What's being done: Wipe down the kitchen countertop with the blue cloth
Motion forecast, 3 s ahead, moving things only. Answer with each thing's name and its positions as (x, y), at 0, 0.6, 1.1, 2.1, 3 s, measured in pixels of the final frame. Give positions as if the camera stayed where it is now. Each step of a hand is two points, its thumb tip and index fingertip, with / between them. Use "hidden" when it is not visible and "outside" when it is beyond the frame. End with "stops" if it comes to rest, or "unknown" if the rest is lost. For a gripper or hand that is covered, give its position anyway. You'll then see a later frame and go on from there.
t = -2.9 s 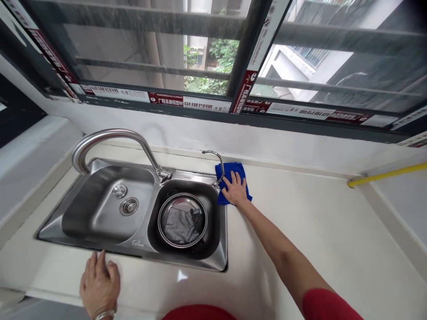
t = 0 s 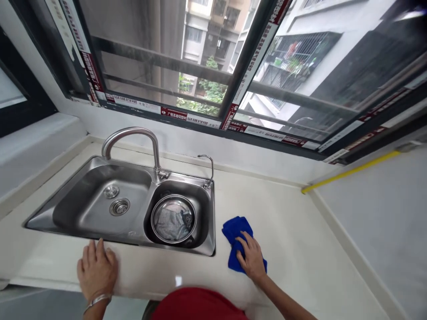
blue cloth: (242, 242) (236, 268) (219, 232) (220, 224) (244, 270)
right hand: (240, 251)/(236, 239) (232, 274)/(230, 255) (216, 241)/(211, 232) (218, 232)/(213, 222) (234, 274)/(241, 255)

